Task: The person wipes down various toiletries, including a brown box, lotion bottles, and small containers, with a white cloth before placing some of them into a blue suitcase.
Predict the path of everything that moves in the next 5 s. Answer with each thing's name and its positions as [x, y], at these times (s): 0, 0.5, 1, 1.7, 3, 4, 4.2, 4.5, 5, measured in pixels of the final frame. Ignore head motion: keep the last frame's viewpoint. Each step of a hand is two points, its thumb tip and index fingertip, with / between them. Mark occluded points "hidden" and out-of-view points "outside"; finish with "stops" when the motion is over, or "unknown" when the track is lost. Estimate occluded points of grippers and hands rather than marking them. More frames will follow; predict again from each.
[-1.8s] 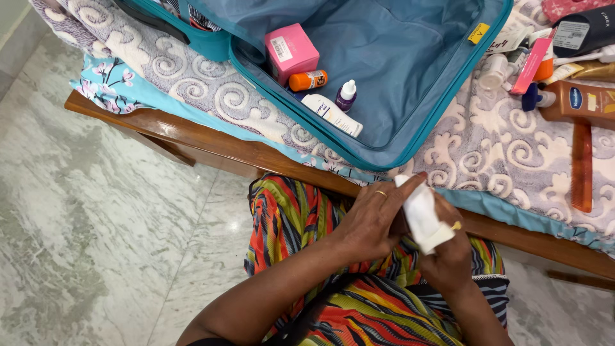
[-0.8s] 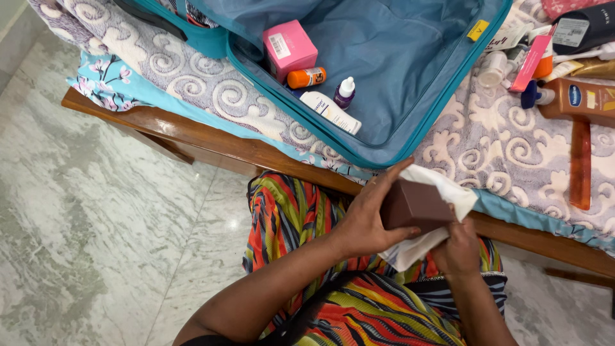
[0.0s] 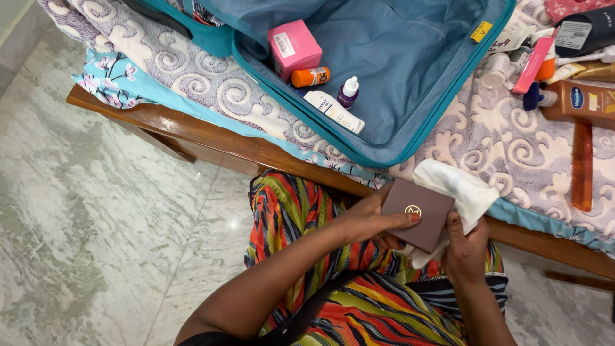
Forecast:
brown box with gold logo: [417, 214] [395, 188] [405, 202] [393, 197] [421, 200] [391, 185] [396, 189] [399, 191] [416, 213]
white cloth: [459, 192] [433, 208] [447, 194] [411, 207] [463, 197] [410, 213] [423, 211] [427, 205] [457, 195]
left hand: [411, 218]/[404, 191] [376, 167]/[392, 185] [385, 181]/[380, 169] [395, 183]/[385, 165] [388, 180]/[408, 189] [368, 161]/[393, 178] [379, 164]/[399, 178] [380, 163]/[402, 178] [401, 182]/[411, 192]
right hand: [456, 214]/[450, 193] [425, 230]/[424, 207] [438, 216]/[437, 197] [412, 238]/[404, 222] [444, 224]/[443, 197] [400, 234]/[401, 212] [411, 234]/[412, 211] [415, 227]/[406, 209] [452, 223]/[451, 204]

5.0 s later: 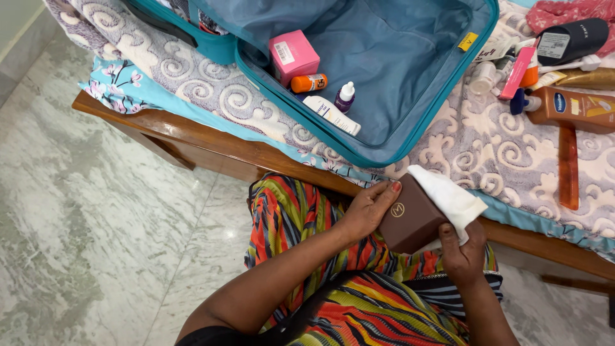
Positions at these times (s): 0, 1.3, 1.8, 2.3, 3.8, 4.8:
brown box with gold logo: [410, 215] [418, 215] [423, 207] [422, 189] [409, 213] [429, 216]
white cloth: [449, 198] [442, 199] [388, 242] [409, 236] [433, 205] [456, 192]
left hand: [396, 186]/[405, 197] [387, 191]/[402, 180] [395, 188]/[402, 174] [413, 196]/[394, 158] [411, 230]/[408, 181] [423, 237]/[418, 184]
right hand: [445, 224]/[444, 207] [397, 249]/[399, 233] [399, 244]/[408, 219] [429, 220]/[423, 203] [437, 235]/[426, 223] [458, 219]/[452, 205]

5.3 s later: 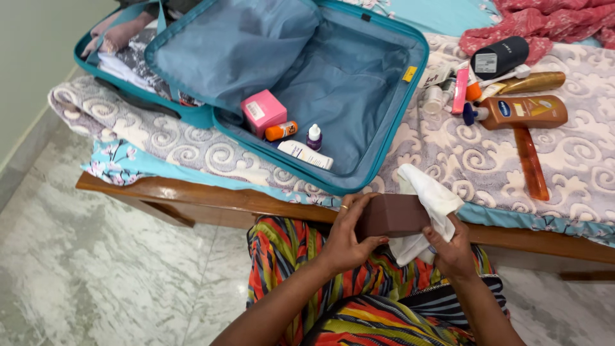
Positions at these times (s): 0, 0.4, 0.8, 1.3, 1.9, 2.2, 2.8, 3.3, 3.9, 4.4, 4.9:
brown box with gold logo: [394, 215] [399, 216] [388, 144] [320, 97] [300, 117] [297, 125] stops
white cloth: [430, 202] [407, 253] [392, 190] [341, 119] [328, 119] [325, 123] [323, 126] [388, 144] [435, 172] [464, 150] [470, 117]
left hand: [389, 240]/[376, 193] [386, 234]/[373, 188] [376, 221]/[365, 178] [363, 212]/[354, 171] [345, 206]/[338, 170] [344, 209]/[339, 179] [344, 212]/[344, 185] [352, 208]/[353, 183] [388, 195]/[388, 166] [412, 181]/[412, 157] [407, 182]/[408, 161]
right hand: [428, 228]/[426, 210] [405, 243]/[409, 214] [409, 159]/[413, 150] [336, 93]/[338, 93] [316, 121]/[320, 124] [317, 131]/[320, 126] [326, 143]/[317, 125] [406, 144]/[405, 129] [452, 173]/[453, 158] [474, 157]/[478, 144] [472, 140]/[467, 111]

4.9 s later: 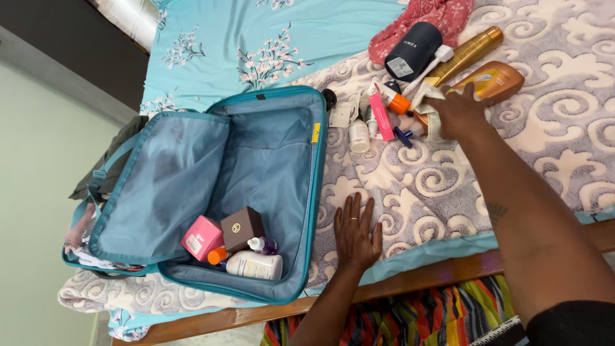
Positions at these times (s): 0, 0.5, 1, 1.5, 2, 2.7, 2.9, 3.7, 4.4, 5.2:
white cloth: [430, 106] [435, 127] [429, 119] [384, 172] [366, 228] [364, 239] [409, 192] [378, 215] [459, 210] [435, 261]
brown Vaseline lotion pump bottle: [476, 92] [473, 109] [471, 109] [428, 160] [409, 199] [405, 207] [391, 223] [391, 222] [438, 212] [427, 233]
left hand: [377, 223]/[370, 199] [378, 220]/[370, 198] [377, 220]/[368, 197] [387, 228]/[369, 207] [367, 276]/[349, 251] [354, 278]/[342, 255] [352, 278]/[341, 253] [360, 277]/[334, 244] [434, 256]/[414, 212] [445, 279]/[399, 231]
right hand: [446, 129]/[423, 101] [434, 146]/[434, 128] [422, 146]/[431, 118] [373, 196]/[386, 172] [372, 250]/[365, 227] [393, 263]/[368, 245] [427, 238]/[405, 199] [410, 248]/[375, 214] [423, 239]/[439, 192] [413, 253]/[418, 235]

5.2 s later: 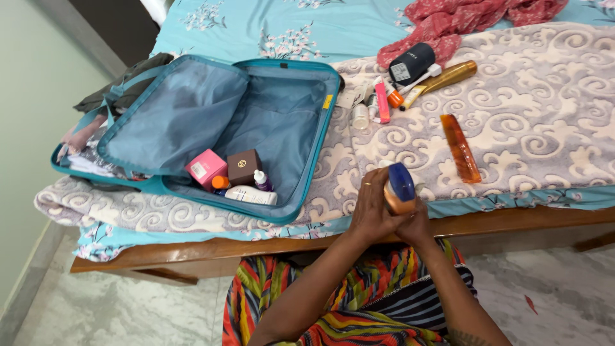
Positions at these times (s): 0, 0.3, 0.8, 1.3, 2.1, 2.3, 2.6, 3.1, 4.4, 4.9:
white cloth: [401, 218] [392, 232] [377, 226] [363, 193] [340, 183] [346, 190] [355, 186] [355, 186] [353, 263] [332, 235]
brown Vaseline lotion pump bottle: [400, 195] [387, 194] [365, 201] [340, 167] [329, 170] [330, 176] [336, 180] [338, 189] [300, 230] [292, 238]
left hand: [412, 213]/[389, 167] [402, 214]/[371, 172] [377, 210]/[353, 189] [354, 171]/[330, 152] [332, 165]/[331, 156] [326, 169]/[327, 159] [333, 178]/[330, 161] [354, 189]/[345, 171] [266, 224]/[293, 196] [279, 226]/[286, 209]
right hand: [386, 210]/[392, 197] [375, 221]/[373, 206] [361, 227]/[368, 208] [347, 206]/[357, 187] [321, 216]/[336, 187] [331, 215]/[343, 189] [330, 215]/[346, 196] [330, 221]/[360, 192] [332, 263]/[322, 245] [327, 268]/[323, 237]

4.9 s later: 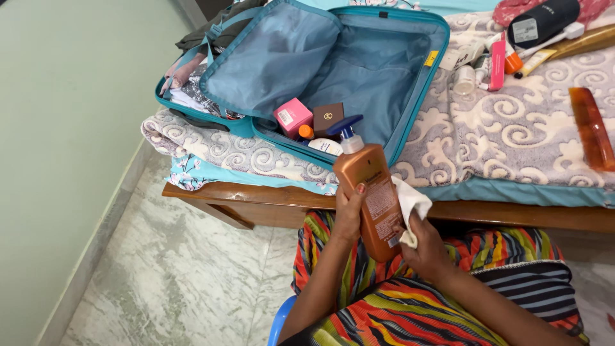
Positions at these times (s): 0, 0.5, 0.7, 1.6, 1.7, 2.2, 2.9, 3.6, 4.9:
white cloth: [411, 205] [433, 191] [464, 196] [435, 200] [436, 199] [417, 204] [485, 188] [471, 200] [483, 199]
brown Vaseline lotion pump bottle: [370, 200] [401, 221] [416, 233] [405, 227] [406, 229] [411, 245] [424, 223] [435, 226] [447, 228]
left hand: [362, 184]/[366, 170] [407, 201]/[406, 180] [430, 227]/[425, 196] [422, 218]/[412, 185] [421, 219]/[410, 185] [431, 232]/[426, 213] [441, 234]/[426, 188] [447, 252]/[432, 193] [454, 256]/[445, 196]
right hand: [401, 236]/[401, 205] [423, 220]/[418, 210] [449, 207]/[444, 195] [424, 234]/[427, 205] [430, 226]/[430, 206] [413, 232]/[415, 219] [485, 204]/[485, 193] [468, 212]/[465, 196] [469, 201]/[479, 196]

